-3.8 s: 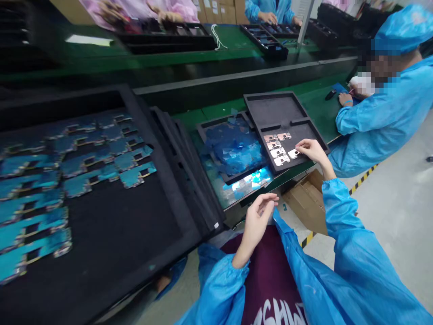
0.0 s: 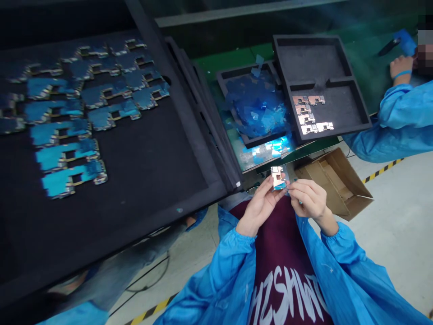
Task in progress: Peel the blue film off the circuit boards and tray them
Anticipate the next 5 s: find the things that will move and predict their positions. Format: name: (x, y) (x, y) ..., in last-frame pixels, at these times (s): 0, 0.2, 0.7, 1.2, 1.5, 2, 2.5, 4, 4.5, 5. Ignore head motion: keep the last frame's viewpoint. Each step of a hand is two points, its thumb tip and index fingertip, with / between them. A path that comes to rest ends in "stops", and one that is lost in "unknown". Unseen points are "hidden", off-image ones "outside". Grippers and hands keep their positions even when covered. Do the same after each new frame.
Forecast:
small circuit board: (278, 178) (274, 177) (280, 165) (280, 149) (272, 167) (265, 194) (264, 193) (277, 172) (279, 169) (275, 170)
left hand: (275, 176)/(278, 174) (275, 174)/(275, 173) (282, 169)/(276, 162) (283, 152)/(276, 149) (273, 170)/(266, 166) (267, 194)/(262, 192) (265, 194)/(261, 193) (277, 175)/(274, 170) (279, 173)/(276, 167) (275, 171)/(272, 167)
right hand: (292, 195)/(284, 199) (298, 168)/(294, 169) (273, 111)/(266, 100) (290, 113)/(282, 113) (296, 140)/(288, 136) (283, 183)/(282, 180) (278, 177)/(277, 175) (268, 111)/(261, 110) (263, 96)/(259, 92) (253, 60)/(244, 60)

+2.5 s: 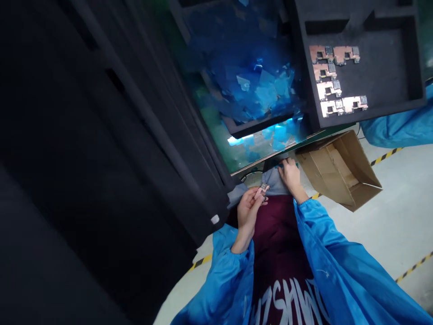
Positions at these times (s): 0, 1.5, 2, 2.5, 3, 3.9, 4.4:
small circuit board: (263, 190) (282, 176) (285, 172) (279, 172) (336, 110) (360, 89) (360, 89)
left hand: (265, 194)/(259, 190) (283, 184)/(278, 172) (286, 179)/(281, 168) (280, 177)/(275, 168) (294, 167)/(285, 145) (290, 210)/(299, 207) (270, 272)/(293, 274)
right hand: (279, 167)/(278, 164) (268, 74)/(257, 72) (261, 43)/(253, 36) outside (348, 103)/(346, 90) (407, 4)/outside unknown

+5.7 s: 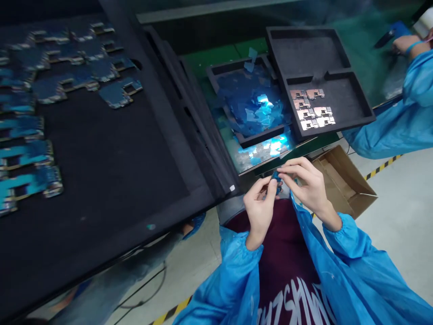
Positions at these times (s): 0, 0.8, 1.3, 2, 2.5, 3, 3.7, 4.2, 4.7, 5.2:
small circuit board: (276, 180) (278, 174) (277, 171) (333, 102) (318, 106) (318, 104) hidden hidden (318, 101) (318, 101)
small circuit board: (120, 92) (120, 92) (120, 92) (120, 92) (120, 92) (120, 92) (146, 91) (88, 77) (277, 158) (280, 154)
left hand: (277, 179)/(277, 180) (276, 174)/(278, 172) (280, 171)/(278, 166) (292, 154)/(286, 148) (283, 165)/(283, 164) (290, 171)/(290, 173) (265, 222)/(285, 223) (280, 200)/(291, 195) (280, 160)/(274, 158) (282, 158)/(280, 154)
right hand: (281, 176)/(276, 172) (291, 190)/(284, 191) (263, 117)/(260, 114) (323, 93)/(326, 97) (321, 101)/(325, 102) (320, 107)/(323, 101) (157, 82)/(140, 81) unknown

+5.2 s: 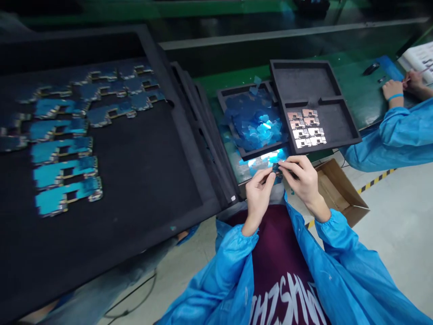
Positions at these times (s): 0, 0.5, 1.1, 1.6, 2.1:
small circuit board: (276, 169) (278, 171) (279, 161) (329, 135) (326, 136)
left hand: (277, 173)/(276, 170) (274, 169)/(275, 169) (283, 160)/(278, 154) (333, 132)/(334, 135) (299, 135)/(297, 122)
right hand: (283, 167)/(278, 166) (290, 187)/(283, 187) (267, 122)/(262, 120) (359, 142)/(356, 137) (348, 135)/(352, 131)

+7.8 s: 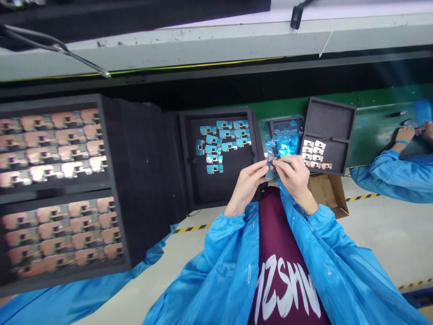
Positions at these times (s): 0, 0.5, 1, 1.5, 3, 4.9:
small circuit board: (270, 165) (266, 146) (327, 158) stops
small circuit board: (229, 146) (229, 146) (229, 146) (229, 146) (302, 159) (330, 153)
left hand: (269, 167)/(271, 160) (269, 145)/(267, 144) (326, 156)/(329, 157) (331, 162)/(335, 161) (307, 161)/(304, 161) (330, 151)/(330, 154)
right hand: (276, 164)/(271, 163) (288, 155)/(285, 156) unknown

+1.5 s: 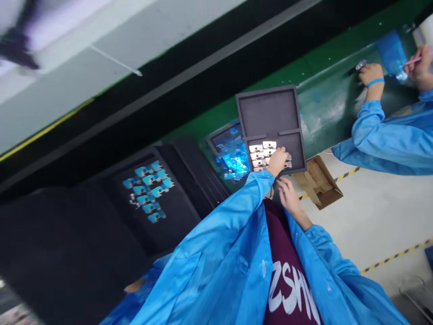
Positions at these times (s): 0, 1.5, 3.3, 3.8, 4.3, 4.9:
small circuit board: (156, 192) (218, 191) (285, 150) (284, 153) (269, 158) (269, 158)
left hand: (288, 161)/(294, 158) (212, 199)/(216, 196) (286, 148)/(287, 150) (283, 150)/(287, 153) (175, 178)/(184, 172) (159, 183)/(152, 188)
right hand: (281, 190)/(276, 182) (214, 191)/(216, 191) unknown

